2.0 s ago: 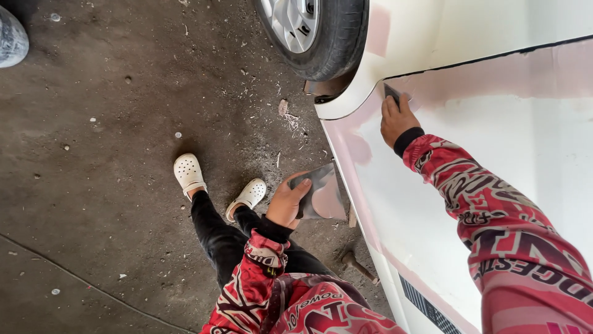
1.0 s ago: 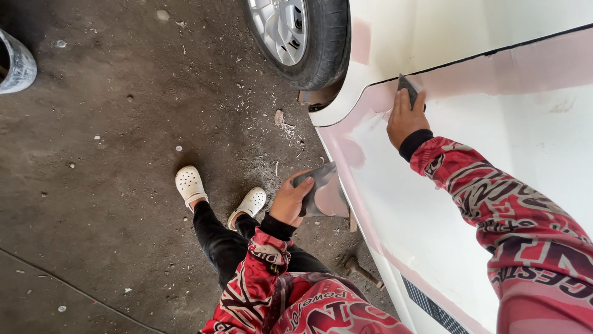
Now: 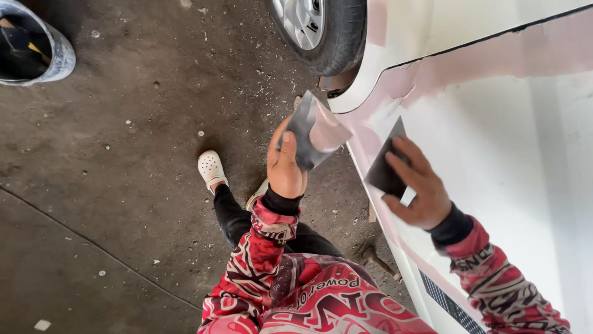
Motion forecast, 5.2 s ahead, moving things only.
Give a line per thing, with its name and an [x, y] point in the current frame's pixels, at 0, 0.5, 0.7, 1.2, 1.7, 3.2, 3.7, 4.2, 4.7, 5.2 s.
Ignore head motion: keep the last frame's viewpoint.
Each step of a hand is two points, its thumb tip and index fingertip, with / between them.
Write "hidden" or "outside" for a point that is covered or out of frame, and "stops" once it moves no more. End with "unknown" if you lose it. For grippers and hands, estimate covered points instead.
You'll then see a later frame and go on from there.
larger metal putty spreader: [389, 162] [356, 162] [390, 108] [425, 60] [421, 64] [414, 101] [389, 215] [386, 164] [391, 133] [407, 154]
smaller metal putty spreader: [313, 132] [311, 134] [298, 135] [295, 140] [298, 142] [294, 142] [330, 193] [391, 205] [416, 203] [404, 200]
left hand: [289, 134]/[296, 118] [288, 147]/[291, 121] [270, 148]/[274, 123] [269, 149]/[272, 127] [272, 152]/[277, 131] [272, 150]/[276, 129] [313, 180]/[319, 167] [382, 173]/[387, 160] [431, 172]/[422, 167] [431, 168]/[413, 170]
right hand: [389, 191]/[391, 152] [358, 196]/[347, 161] [390, 133]/[384, 112] [410, 94]/[414, 73] [408, 99]/[411, 78] [400, 127]/[409, 104] [396, 249]/[382, 206] [397, 178]/[386, 165] [398, 148]/[391, 135] [418, 171]/[405, 159]

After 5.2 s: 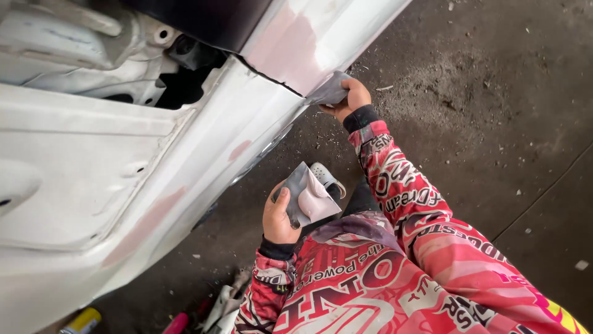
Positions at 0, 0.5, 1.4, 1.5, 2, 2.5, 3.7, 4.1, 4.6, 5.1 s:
larger metal putty spreader: [329, 90] [333, 90] [326, 98] [324, 94] [326, 85] [331, 94] [347, 90] [332, 96] [336, 89] [339, 83]
left hand: [282, 189]/[294, 177] [286, 187]/[298, 177] [288, 184]/[300, 174] [287, 185]/[300, 175] [287, 186]/[301, 174] [288, 184]/[301, 174] [290, 186]/[303, 176] [289, 192]/[302, 182] [297, 187]/[310, 178] [297, 186]/[311, 178]
right hand: [345, 82]/[339, 81] [351, 86]/[346, 88] [342, 92]/[336, 93] [340, 86]/[338, 86] [341, 70]/[334, 74] [344, 84]/[341, 86] [365, 82]/[360, 74] [348, 86]/[340, 89] [351, 77]/[341, 82] [353, 69]/[342, 74]

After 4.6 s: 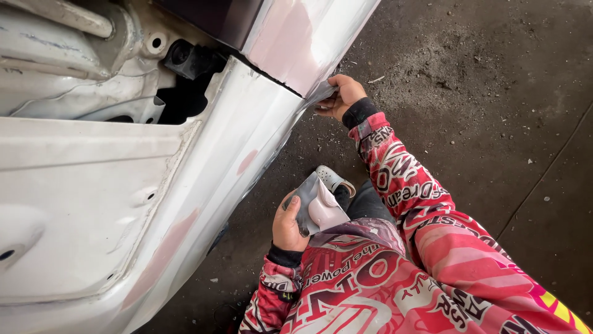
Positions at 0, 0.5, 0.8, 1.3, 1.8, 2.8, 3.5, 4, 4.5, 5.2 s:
larger metal putty spreader: [321, 93] [320, 87] [321, 83] [336, 98] [324, 84] [351, 190] [352, 199] [335, 102] [332, 98] [377, 88]
smaller metal putty spreader: [317, 205] [316, 205] [315, 205] [315, 206] [314, 210] [321, 206] [308, 205] [305, 219] [311, 214] [311, 211]
left hand: [294, 197]/[307, 186] [294, 197]/[308, 186] [292, 197]/[305, 186] [292, 197]/[306, 185] [291, 203]/[304, 192] [317, 217]/[316, 198] [285, 198]/[294, 180] [277, 211]/[290, 194] [287, 206]/[299, 192] [286, 204]/[299, 189]
right hand: [332, 79]/[324, 85] [332, 72]/[322, 78] [332, 66]/[325, 72] [348, 89]/[346, 89] [328, 101]/[330, 78] [356, 225]/[333, 212] [368, 220]/[343, 205] [349, 92]/[344, 89] [342, 84]/[338, 85] [392, 81]/[385, 72]

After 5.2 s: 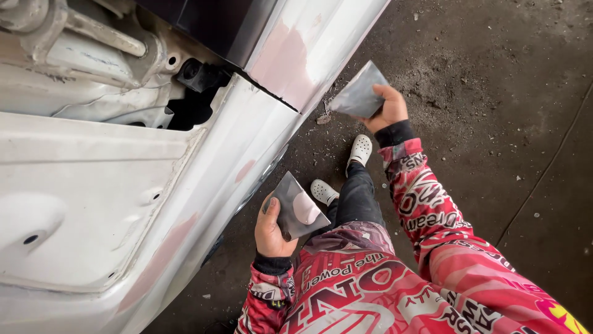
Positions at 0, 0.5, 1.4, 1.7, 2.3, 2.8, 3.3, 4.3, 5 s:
larger metal putty spreader: [360, 94] [323, 148] [338, 218] [349, 191] [345, 216] [354, 148] [321, 149] [306, 202] [278, 196]
smaller metal putty spreader: [296, 207] [291, 191] [306, 194] [294, 199] [308, 190] [352, 209] [388, 164] [399, 151] [358, 175]
left hand: [273, 199]/[285, 186] [266, 191]/[277, 174] [292, 199]/[291, 182] [264, 199]/[270, 180] [278, 195]/[281, 177] [326, 200]/[343, 181] [347, 202]/[327, 161] [287, 209]/[291, 184] [257, 203]/[258, 175]
right hand: [373, 87]/[368, 80] [340, 166]/[331, 137] [347, 257]/[327, 237] [360, 215]/[344, 188] [361, 225]/[340, 196] [416, 160]/[381, 150] [388, 202]/[392, 198] [424, 166]/[398, 128] [364, 207]/[349, 180]

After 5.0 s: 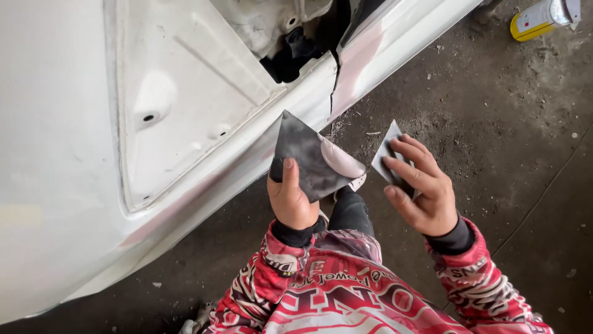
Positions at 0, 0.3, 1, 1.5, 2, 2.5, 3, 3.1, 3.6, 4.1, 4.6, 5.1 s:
larger metal putty spreader: [310, 160] [301, 175] [297, 186] [296, 187] [295, 190] [293, 187] [298, 163] [297, 158] [280, 165] [302, 174] [306, 182] [301, 182]
smaller metal putty spreader: [393, 158] [370, 167] [360, 88] [370, 99] [334, 103] [379, 113] [383, 180] [387, 185] [344, 181] [382, 115] [369, 99] [359, 110]
left hand: [291, 159]/[295, 137] [284, 185]/[280, 158] [276, 188]/[281, 170] [275, 187]/[282, 170] [275, 190]/[281, 172] [273, 187]/[282, 161] [279, 168]/[284, 150] [275, 170]/[279, 151] [264, 181]/[260, 150] [271, 169]/[285, 143] [282, 170]/[303, 148] [278, 167]/[296, 153]
right hand: [388, 190]/[384, 160] [367, 193]/[362, 174] [347, 110]/[348, 91] [366, 114]/[373, 87] [353, 82]/[336, 87] [401, 106]/[369, 90] [381, 203]/[372, 177] [380, 215]/[381, 176] [348, 212]/[340, 187] [378, 135]/[389, 102] [356, 115]/[384, 84] [351, 127]/[374, 98]

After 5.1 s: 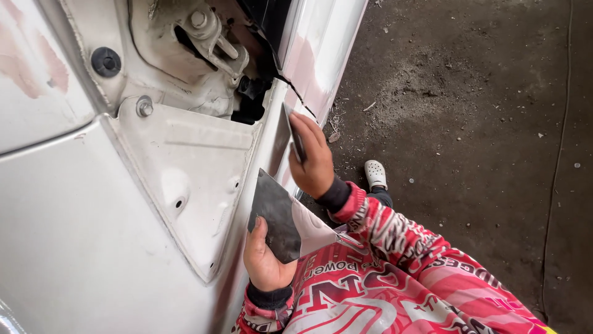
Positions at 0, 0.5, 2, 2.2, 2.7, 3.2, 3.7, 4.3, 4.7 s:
larger metal putty spreader: [286, 218] [286, 218] [295, 227] [290, 220] [301, 180] [262, 239] [273, 243] [281, 234] [283, 231]
smaller metal putty spreader: [294, 133] [304, 134] [299, 131] [316, 157] [351, 215] [362, 156] [295, 119] [299, 121] [306, 124]
left hand: [259, 220]/[269, 197] [260, 219]/[270, 201] [269, 230]/[283, 203] [270, 224]/[273, 194] [277, 205]/[278, 178] [243, 268]/[235, 231] [249, 267]/[248, 234] [256, 255]/[256, 231] [257, 253]/[259, 231]
right hand: [299, 148]/[297, 117] [303, 142]/[302, 114] [298, 145]/[298, 113] [318, 172]/[313, 145] [353, 238]/[344, 221] [365, 176]/[360, 145] [314, 142]/[290, 120] [319, 145]/[293, 122] [314, 143]/[303, 124]

